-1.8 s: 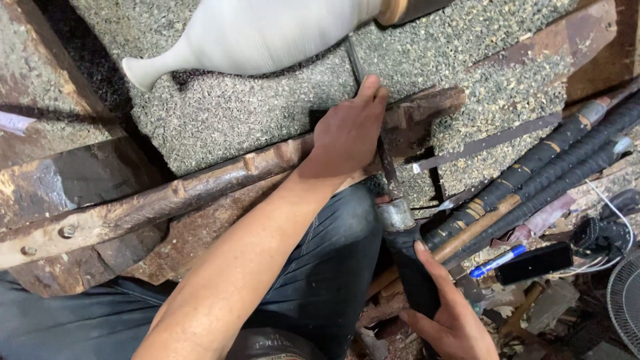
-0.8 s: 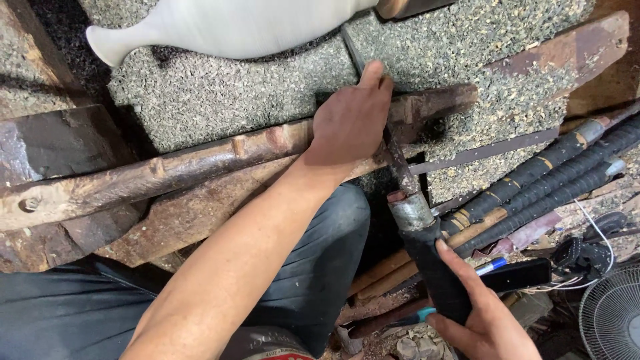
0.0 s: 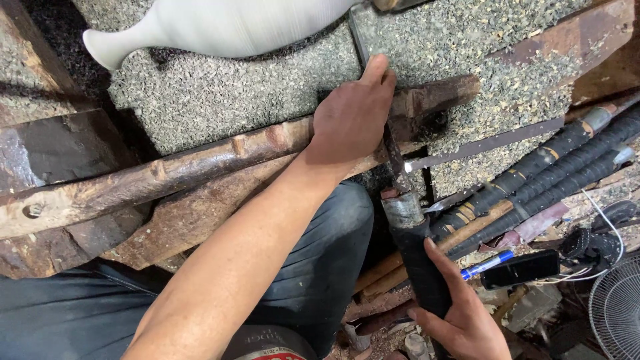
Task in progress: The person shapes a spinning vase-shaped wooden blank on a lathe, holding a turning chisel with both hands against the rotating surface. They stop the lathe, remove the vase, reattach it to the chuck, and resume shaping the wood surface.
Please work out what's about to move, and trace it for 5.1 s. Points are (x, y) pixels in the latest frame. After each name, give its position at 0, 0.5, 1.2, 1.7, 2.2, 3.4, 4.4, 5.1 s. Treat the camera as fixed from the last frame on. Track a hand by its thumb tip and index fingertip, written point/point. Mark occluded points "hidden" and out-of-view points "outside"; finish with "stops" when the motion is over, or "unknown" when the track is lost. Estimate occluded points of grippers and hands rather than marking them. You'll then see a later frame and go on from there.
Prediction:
long turning chisel with black wrapped handle: (403, 211) (416, 207) (427, 201) (413, 205) (406, 210) (445, 185) (409, 195) (403, 198)
right hand: (415, 310)/(427, 245) (439, 309)/(445, 239) (457, 304)/(457, 233) (430, 307)/(439, 241) (418, 306)/(429, 238) (488, 273)/(485, 207) (424, 295)/(433, 227) (412, 293)/(425, 230)

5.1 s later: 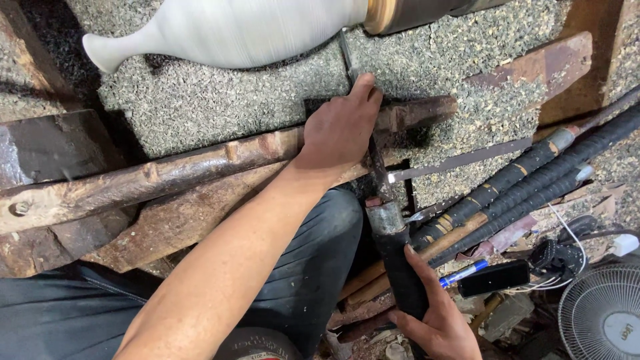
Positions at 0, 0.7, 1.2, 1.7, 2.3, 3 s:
long turning chisel with black wrapped handle: (386, 219) (368, 223) (366, 224) (380, 221) (374, 221) (364, 224)
right hand: (394, 312)/(407, 249) (361, 316)/(385, 258) (358, 316)/(382, 258) (384, 316)/(399, 251) (374, 317)/(392, 252) (359, 318)/(382, 257)

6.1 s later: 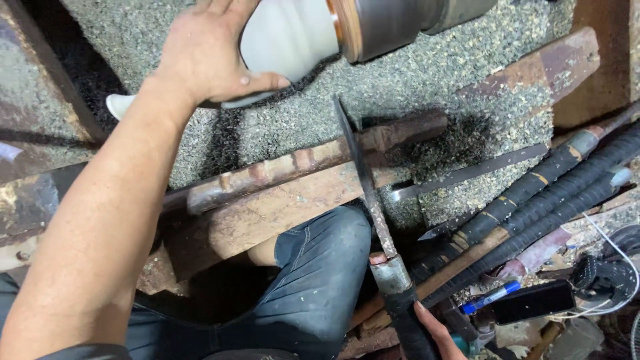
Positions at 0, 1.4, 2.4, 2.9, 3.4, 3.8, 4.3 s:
pale vase-shaped wooden blank: (255, 52) (255, 52) (256, 49) (235, 61) (253, 62) (246, 55) (255, 50)
long turning chisel with black wrapped handle: (391, 275) outside (558, 129) stops
notched wooden tool rest bar: (215, 190) (183, 180) (174, 217) stops
left hand: (283, 85)/outside (260, 182)/(233, 141) (271, 95)/(239, 2) (257, 95)/(233, 19) (250, 86)/(225, 31) (239, 82)/(209, 23) (252, 86)/outside
right hand: (415, 338)/(421, 306) outside outside unknown

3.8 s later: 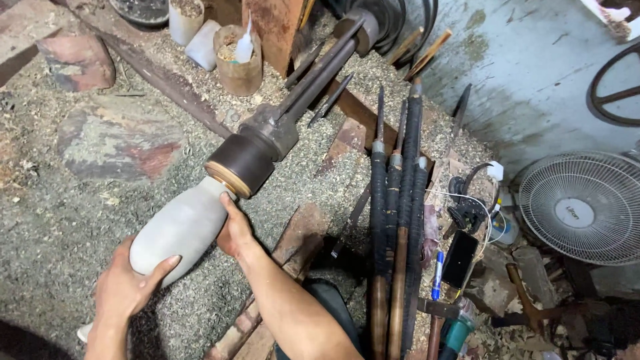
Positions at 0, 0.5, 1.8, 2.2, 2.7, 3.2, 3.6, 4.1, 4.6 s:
pale vase-shaped wooden blank: (170, 240) (176, 233) (173, 230) (172, 228) (171, 227) (163, 230) (161, 231) (162, 231) (172, 221)
left hand: (177, 260)/(130, 240) (191, 254)/(137, 223) (182, 252)/(134, 228) (183, 253)/(133, 227) (186, 254)/(133, 226) (183, 259)/(122, 224) (178, 261)/(118, 223) (135, 236)/(119, 229) (120, 238)/(125, 247)
right hand: (224, 192)/(210, 191) (225, 191)/(211, 192) (222, 186)/(203, 185) (220, 186)/(203, 184) (217, 186)/(203, 182) (209, 186)/(191, 181) (205, 186)/(190, 180) (205, 186)/(192, 184) (195, 259)/(203, 203)

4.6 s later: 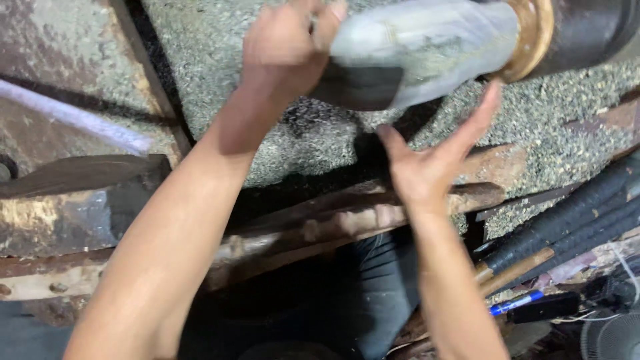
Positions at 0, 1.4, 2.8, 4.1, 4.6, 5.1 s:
pale vase-shaped wooden blank: (405, 52) (384, 58) (368, 56) (403, 39) (383, 67) (364, 68)
notched wooden tool rest bar: (230, 247) (230, 247) (276, 214) (260, 229) stops
left hand: (346, 12)/(325, 24) (304, 71)/(300, 98) (326, 112)/(323, 5) (309, 73)/(312, 55) (350, 88)/(328, 47) (418, 103)/(411, 3)
right hand: (376, 123)/(482, 79) (447, 116)/(458, 7) (391, 177)/(394, 178) unknown

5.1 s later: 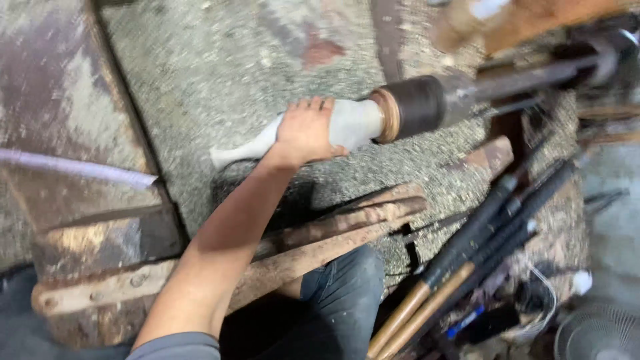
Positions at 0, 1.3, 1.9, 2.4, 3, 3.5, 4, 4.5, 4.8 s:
pale vase-shaped wooden blank: (305, 132) (325, 136) stops
long turning chisel with black wrapped handle: (505, 186) (525, 326) (395, 285) (388, 265) (384, 261) (395, 254) (400, 245) (407, 236) (406, 236)
notched wooden tool rest bar: (240, 255) (297, 246) (284, 227) stops
left hand: (343, 153)/(328, 99) (310, 247)/(269, 219) (357, 218)/(377, 181) (360, 222)/(360, 193) (358, 213)/(357, 191) (361, 215)/(356, 189) (358, 211)/(351, 190) stops

